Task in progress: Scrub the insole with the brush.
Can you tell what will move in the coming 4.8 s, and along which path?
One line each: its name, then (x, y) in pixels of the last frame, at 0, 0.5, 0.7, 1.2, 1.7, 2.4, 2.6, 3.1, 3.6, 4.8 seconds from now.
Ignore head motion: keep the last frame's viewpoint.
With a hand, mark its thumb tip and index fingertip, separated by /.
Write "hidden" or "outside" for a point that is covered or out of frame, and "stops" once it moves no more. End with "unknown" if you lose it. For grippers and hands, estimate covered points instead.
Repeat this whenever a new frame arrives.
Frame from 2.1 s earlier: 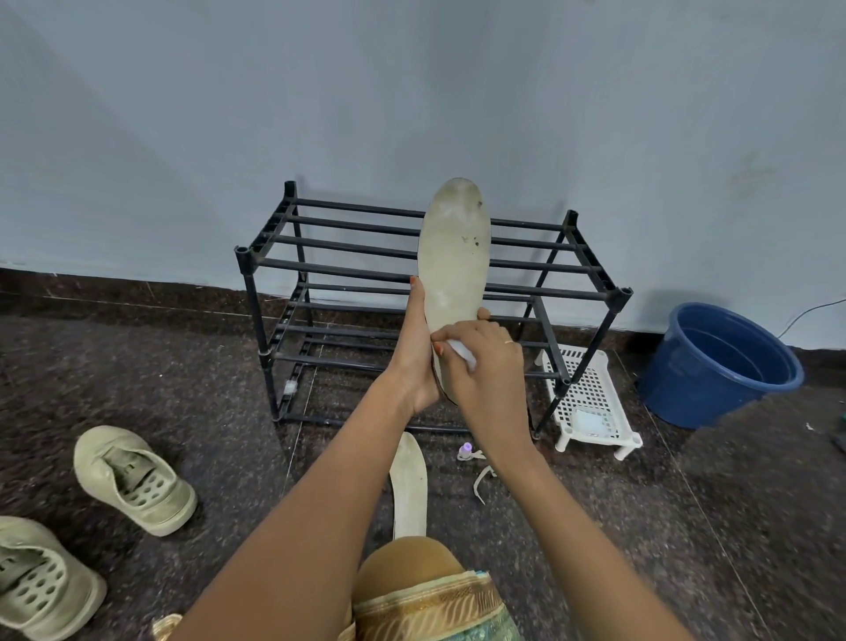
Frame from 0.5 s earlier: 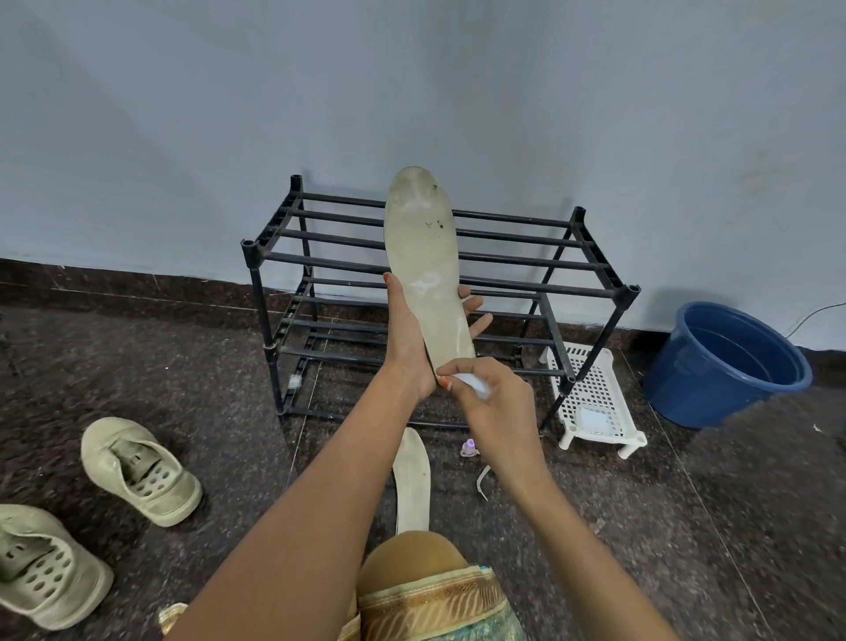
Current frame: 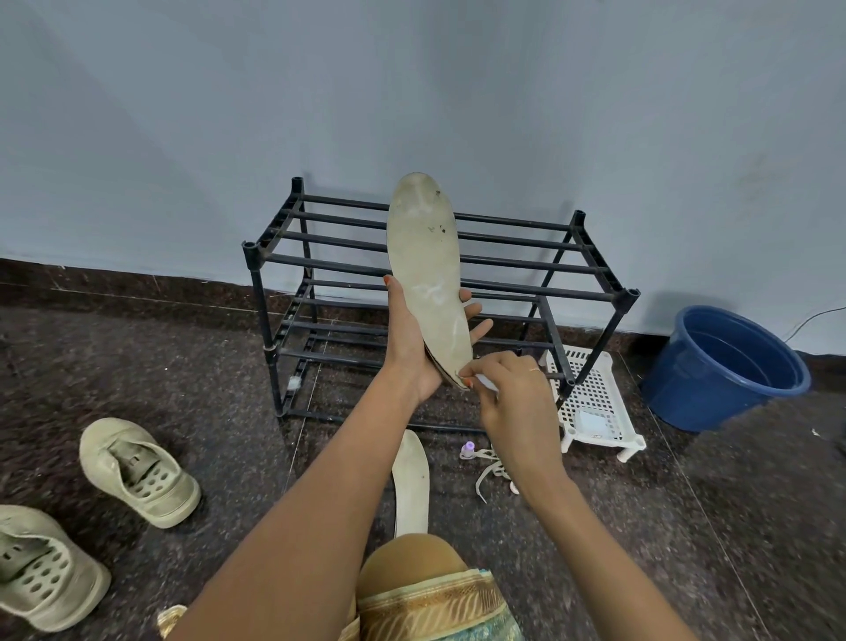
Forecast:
beige insole: (430, 280) (428, 283) (438, 284) (444, 282) (461, 273) (466, 267) (462, 280) stops
small white scrubber: (485, 382) (478, 387) (480, 358) (463, 365) (463, 306) (462, 302) (461, 324) (469, 340) (473, 308) (497, 354)
left hand: (393, 275)/(468, 285) (394, 277)/(469, 289) (400, 276)/(476, 295) (408, 275)/(479, 291) (433, 279)/(487, 295) (438, 276)/(490, 291) (435, 277)/(488, 295) (430, 273)/(491, 297) (432, 276)/(491, 291) (419, 274)/(489, 296)
right hand: (477, 390)/(464, 374) (457, 383)/(445, 376) (463, 361)/(458, 352) (450, 367)/(437, 359) (450, 306)/(441, 302) (453, 301)/(443, 295) (449, 323)/(438, 318) (456, 340)/(449, 334) (462, 305)/(458, 302) (477, 352)/(470, 344)

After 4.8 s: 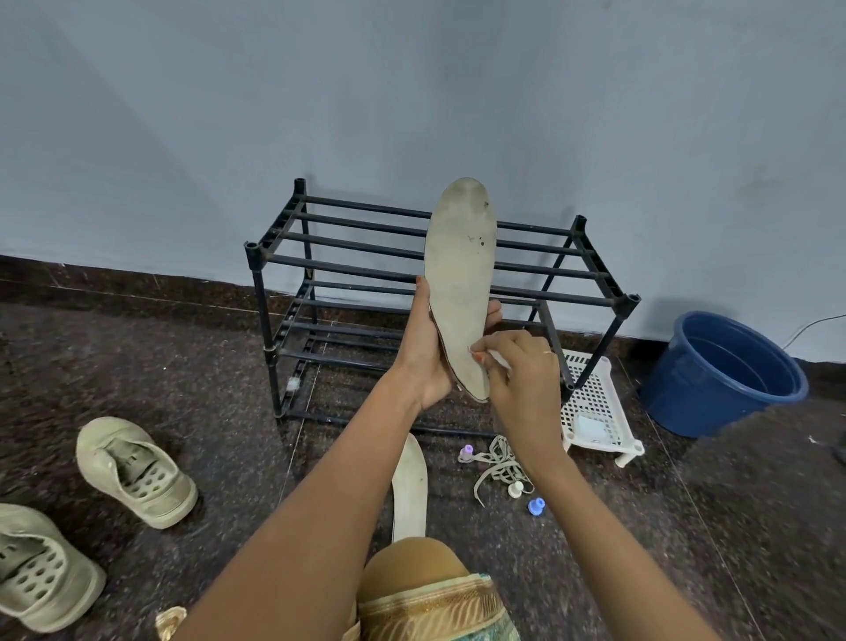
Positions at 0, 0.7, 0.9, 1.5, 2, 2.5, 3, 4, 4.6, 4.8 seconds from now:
beige insole: (460, 287) (443, 280) (437, 279) (450, 287) (448, 288) (454, 295) (406, 370) (346, 508) stops
small white scrubber: (498, 358) (495, 375) (490, 386) (489, 363) (481, 371) (506, 336) (438, 398) (371, 506) (369, 503) (386, 493)
left hand: (421, 277)/(491, 300) (409, 276)/(476, 285) (403, 276)/(470, 281) (412, 280)/(482, 293) (413, 279)/(480, 294) (420, 284)/(483, 296) (384, 349)/(396, 335) (327, 489)/(330, 476) (319, 487)/(320, 481) (321, 480)/(323, 472)
right hand: (479, 355)/(472, 348) (472, 371)/(462, 363) (467, 380)/(455, 373) (466, 356)/(460, 349) (456, 363)/(450, 355) (483, 325)/(476, 318) (418, 396)/(411, 394) (359, 508)/(355, 510) (358, 504)/(354, 506) (375, 497)/(369, 497)

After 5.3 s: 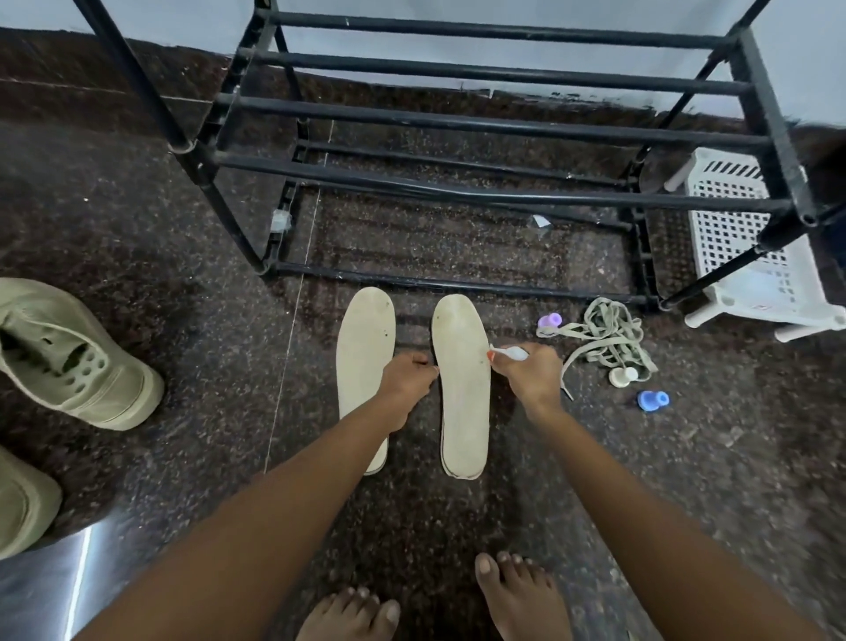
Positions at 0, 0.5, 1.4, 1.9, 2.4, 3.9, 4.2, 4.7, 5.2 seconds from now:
beige insole: (464, 386) (469, 388) (622, 263) hidden outside outside outside outside outside
small white scrubber: (512, 353) (505, 356) (832, 192) hidden hidden hidden hidden hidden hidden
left hand: (436, 368)/(429, 360) (446, 385)/(445, 365) (490, 39)/(548, 140) unknown
right hand: (489, 351)/(494, 350) (478, 355)/(484, 353) (725, 184)/(720, 167) unknown

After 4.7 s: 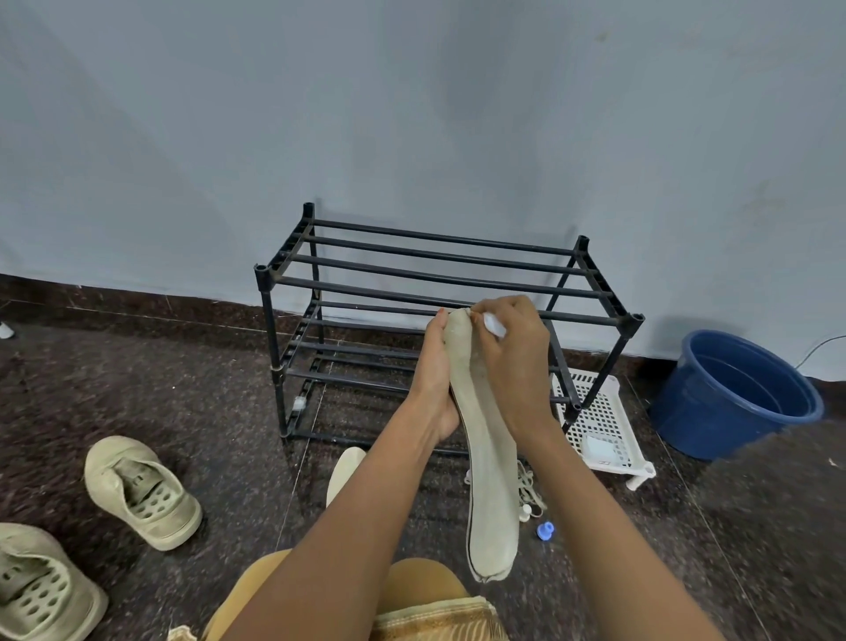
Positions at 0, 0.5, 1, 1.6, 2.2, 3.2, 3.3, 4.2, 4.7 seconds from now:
beige insole: (488, 443) (488, 442) (489, 443) (485, 443) (483, 443) (477, 443) (477, 441) (472, 431) (471, 431)
small white scrubber: (493, 324) (494, 320) (496, 319) (497, 323) (492, 325) (470, 334) (466, 345) (456, 330) (455, 343)
left hand: (451, 310)/(496, 329) (450, 310)/(495, 328) (452, 311)/(497, 331) (453, 314)/(499, 335) (461, 312)/(503, 320) (445, 312)/(484, 303) (439, 313)/(479, 301) (433, 301)/(473, 298) (428, 305)/(470, 293)
right hand: (479, 314)/(470, 305) (479, 309)/(472, 299) (481, 309)/(472, 300) (483, 307)/(478, 295) (479, 310)/(471, 301) (463, 324)/(448, 308) (462, 338)/(442, 319) (442, 322)/(433, 307) (439, 338)/(433, 324)

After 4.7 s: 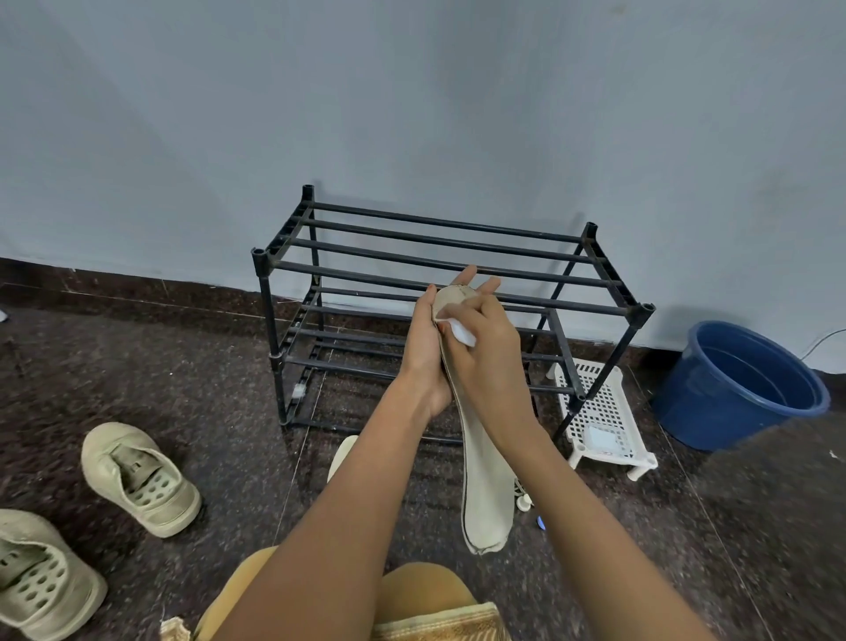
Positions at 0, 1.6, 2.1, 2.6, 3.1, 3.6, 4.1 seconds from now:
beige insole: (476, 423) (479, 419) (488, 422) (490, 426) (492, 424) (496, 428) (488, 423)
small white scrubber: (461, 332) (474, 307) (466, 333) (469, 323) (471, 340) (464, 336) (463, 331)
right hand: (445, 327)/(438, 312) (457, 299)/(446, 283) (450, 323)/(439, 307) (452, 315)/(443, 302) (453, 333)/(443, 322) (447, 328)/(434, 316) (446, 321)/(435, 313)

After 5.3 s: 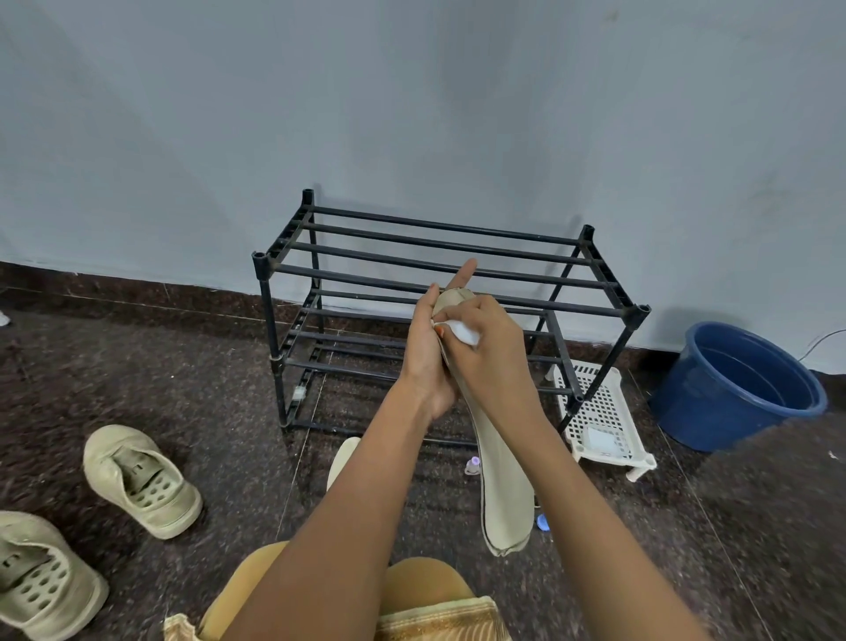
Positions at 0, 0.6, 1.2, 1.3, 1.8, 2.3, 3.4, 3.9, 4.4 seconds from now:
beige insole: (486, 428) (483, 423) (490, 438) (486, 434) (486, 436) (487, 450) (492, 448) (489, 428) (488, 436)
small white scrubber: (461, 332) (469, 346) (469, 340) (473, 349) (470, 311) (474, 329) (479, 332) (496, 309) (482, 327)
left hand: (438, 287)/(479, 270) (436, 282)/(473, 266) (441, 286)/(481, 268) (440, 284)/(480, 266) (446, 285)/(486, 276) (437, 287)/(481, 280) (449, 283)/(486, 281) stops
right hand: (444, 322)/(429, 314) (445, 336)/(436, 327) (451, 332)/(437, 319) (451, 340)/(441, 329) (460, 301)/(446, 283) (456, 314)/(450, 299) (460, 319)/(454, 303) (477, 294)/(474, 280) (466, 314)/(457, 300)

